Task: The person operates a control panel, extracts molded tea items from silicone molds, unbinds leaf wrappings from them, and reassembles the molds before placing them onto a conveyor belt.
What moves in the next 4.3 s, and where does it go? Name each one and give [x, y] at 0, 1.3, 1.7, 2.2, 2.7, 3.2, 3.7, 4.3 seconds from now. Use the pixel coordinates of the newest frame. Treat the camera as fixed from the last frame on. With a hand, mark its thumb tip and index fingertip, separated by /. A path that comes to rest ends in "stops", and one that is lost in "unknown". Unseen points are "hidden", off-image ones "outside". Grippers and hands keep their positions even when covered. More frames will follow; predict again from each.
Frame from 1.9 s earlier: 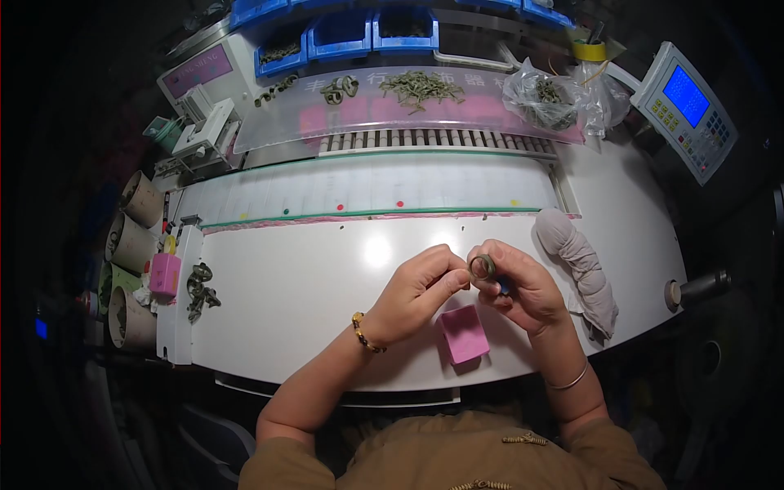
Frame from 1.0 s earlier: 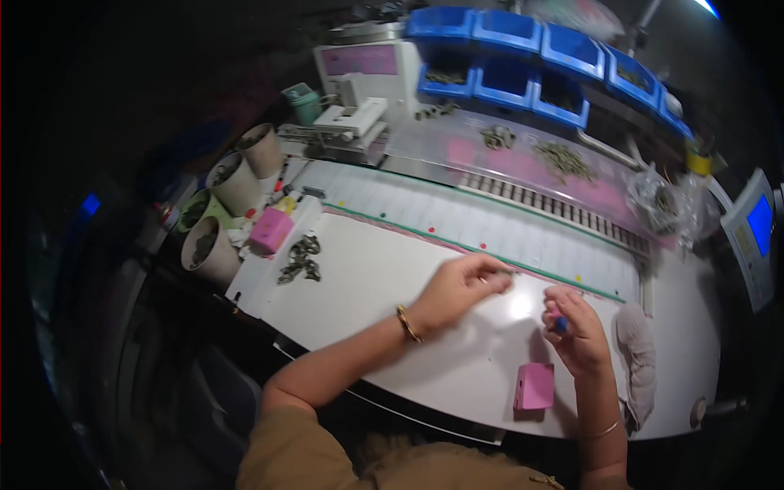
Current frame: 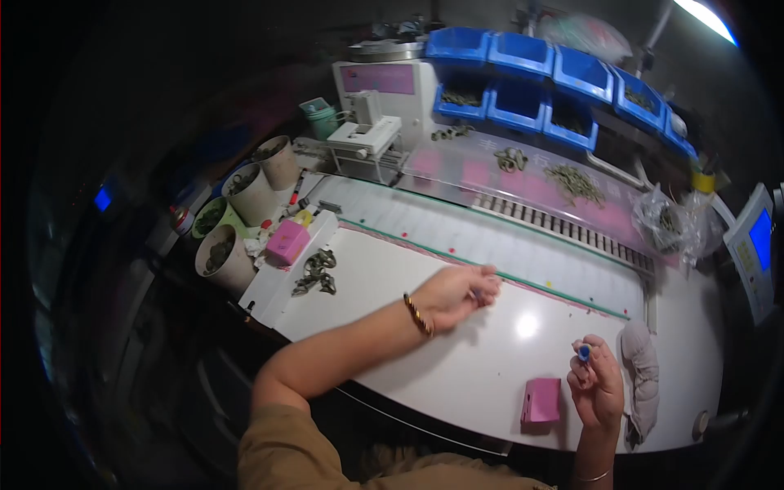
pink mold core with blue tip: [583, 353] [565, 371] [556, 367] [563, 380] [569, 387] [581, 386] [641, 344] [635, 339]
pink mold cap with blue rim: hidden [582, 379] [576, 380] [575, 383] [579, 390] [587, 380] [649, 334] [642, 330]
left hand: [489, 276]/[492, 272] [561, 383]/[566, 361] [560, 383]/[570, 362] [555, 385]/[570, 372] [565, 399]/[578, 378] [567, 390]/[586, 373] [540, 374]/[558, 354] [524, 377]/[537, 363]
right hand: [594, 349]/[587, 337] [579, 390]/[591, 369] [570, 394]/[587, 376] [573, 393]/[587, 384] [572, 401]/[588, 386] [578, 390]/[590, 357] [633, 353]/[644, 328] [634, 344]/[645, 324]

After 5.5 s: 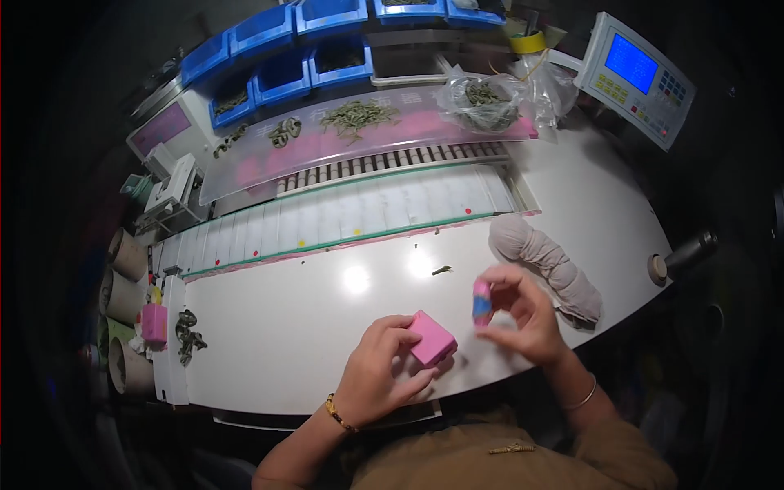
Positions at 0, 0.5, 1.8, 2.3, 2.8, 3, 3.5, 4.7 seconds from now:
pink silicone mold block: [430, 338] [400, 325] [420, 334] [401, 326] [336, 276] [256, 230] [235, 222] [235, 222]
pink mold core with blue tip: [481, 317] [411, 348] hidden hidden hidden hidden hidden hidden
pink mold cap with blue rim: [481, 296] [423, 364] hidden hidden hidden hidden hidden hidden
dark thermos bottle: [691, 252] [691, 252] [691, 252] [691, 252] [691, 252] [691, 252] [691, 252] [718, 222]
left hand: [426, 373]/[418, 339] [390, 341]/[398, 326] [431, 377]/[435, 353] [399, 342]/[376, 315] [349, 290]/[329, 270] [267, 236]/[250, 228] [298, 247]/[286, 239] outside
right hand: [475, 333]/[482, 280] [427, 374]/[426, 340] [419, 362]/[436, 319] [421, 341]/[424, 313] [425, 308]/[424, 277] [460, 299]/[465, 261] [602, 254]/[624, 238] [701, 219]/[717, 220]

